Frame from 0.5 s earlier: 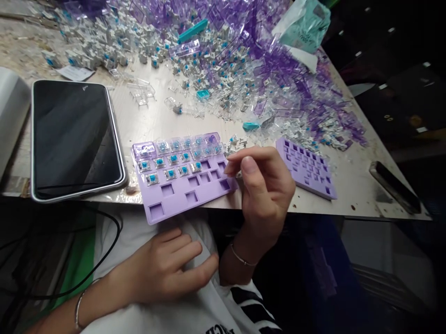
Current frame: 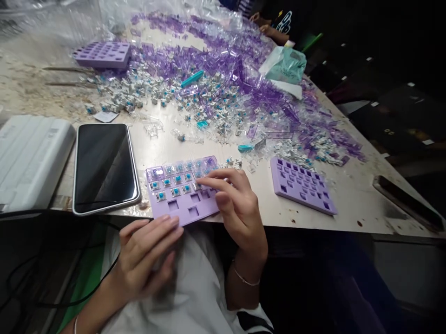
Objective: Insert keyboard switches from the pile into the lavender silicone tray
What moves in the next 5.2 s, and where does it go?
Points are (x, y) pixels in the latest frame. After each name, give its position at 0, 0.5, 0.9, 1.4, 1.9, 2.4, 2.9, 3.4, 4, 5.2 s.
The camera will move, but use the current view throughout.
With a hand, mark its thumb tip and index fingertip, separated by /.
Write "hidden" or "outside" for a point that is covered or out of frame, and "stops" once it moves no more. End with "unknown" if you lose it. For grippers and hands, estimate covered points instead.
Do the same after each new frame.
lavender silicone tray with switches: (185, 191) (187, 192) (196, 194) (202, 194) (206, 193) (209, 193) (210, 193) (213, 194) (215, 195) (196, 195)
smartphone in a white case: (105, 168) (105, 168) (105, 168) (116, 170) (112, 170) (109, 171) (110, 172) (114, 172) (101, 168) (101, 168)
left hand: (165, 247)/(182, 230) (173, 241)/(186, 233) (177, 245)/(188, 234) (176, 246)/(187, 234) (179, 247)/(189, 235) (181, 247)/(191, 238) (183, 247)/(191, 238) (183, 246)/(191, 237) (182, 245)/(191, 237) (178, 236)/(186, 234)
right hand: (214, 193)/(194, 183) (201, 189)/(192, 182) (142, 147)/(116, 147) (113, 149)/(89, 139) (87, 131)/(98, 136) (67, 110)/(116, 123) (77, 128)/(106, 130) (100, 146)/(99, 138) (135, 155)/(88, 138) (200, 186)/(194, 187)

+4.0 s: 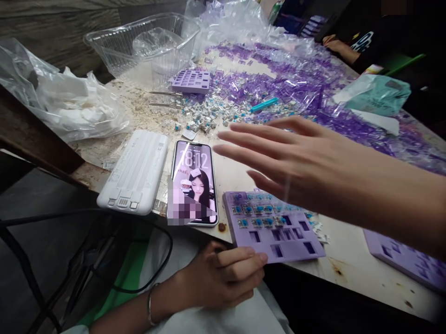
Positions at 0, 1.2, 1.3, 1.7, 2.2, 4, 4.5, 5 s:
lavender silicone tray with switches: (272, 226) (240, 218) (240, 219) (250, 219) (249, 217) (220, 179) (236, 190) (278, 222)
smartphone in a white case: (193, 182) (193, 182) (193, 182) (193, 182) (193, 182) hidden outside outside
left hand: (249, 278)/(263, 273) (250, 268)/(260, 269) (251, 268)/(260, 268) (255, 268)/(264, 270) (254, 272)/(264, 269) unknown
right hand: (239, 179)/(211, 159) (292, 223)/(284, 222) (290, 224)/(283, 223) (288, 235)/(274, 227) (285, 232)/(272, 227) unknown

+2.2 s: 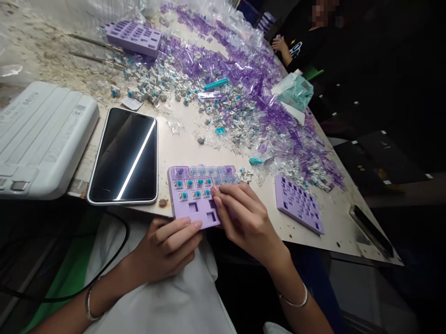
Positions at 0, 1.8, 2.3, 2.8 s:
lavender silicone tray with switches: (203, 196) (178, 162) (189, 171) (215, 193)
smartphone in a white case: (126, 156) hidden outside outside

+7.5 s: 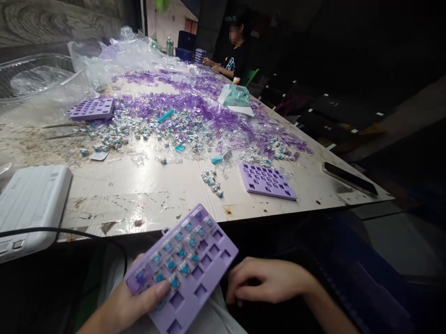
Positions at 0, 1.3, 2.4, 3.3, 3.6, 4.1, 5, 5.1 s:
lavender silicone tray with switches: (183, 269) (167, 202) (166, 200) (172, 209) (176, 210) (170, 219) (166, 217) (167, 217)
keyboard switch with blue stem: hidden hidden hidden (207, 188) (207, 193) (202, 205) (185, 209) (184, 209)
left hand: (165, 278)/(172, 261) (155, 202)/(145, 186) (152, 198)/(146, 183) (150, 198)/(154, 186) (155, 200)/(158, 189) (149, 201)/(161, 195) (147, 199)/(156, 193) (148, 199)/(156, 194)

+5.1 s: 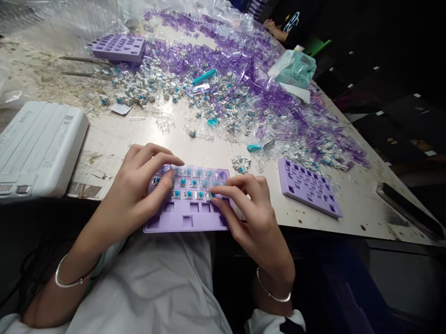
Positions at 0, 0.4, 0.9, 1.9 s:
right hand: (217, 198)/(209, 191) (220, 196)/(213, 191) (221, 193)/(212, 193) (212, 208)/(204, 198)

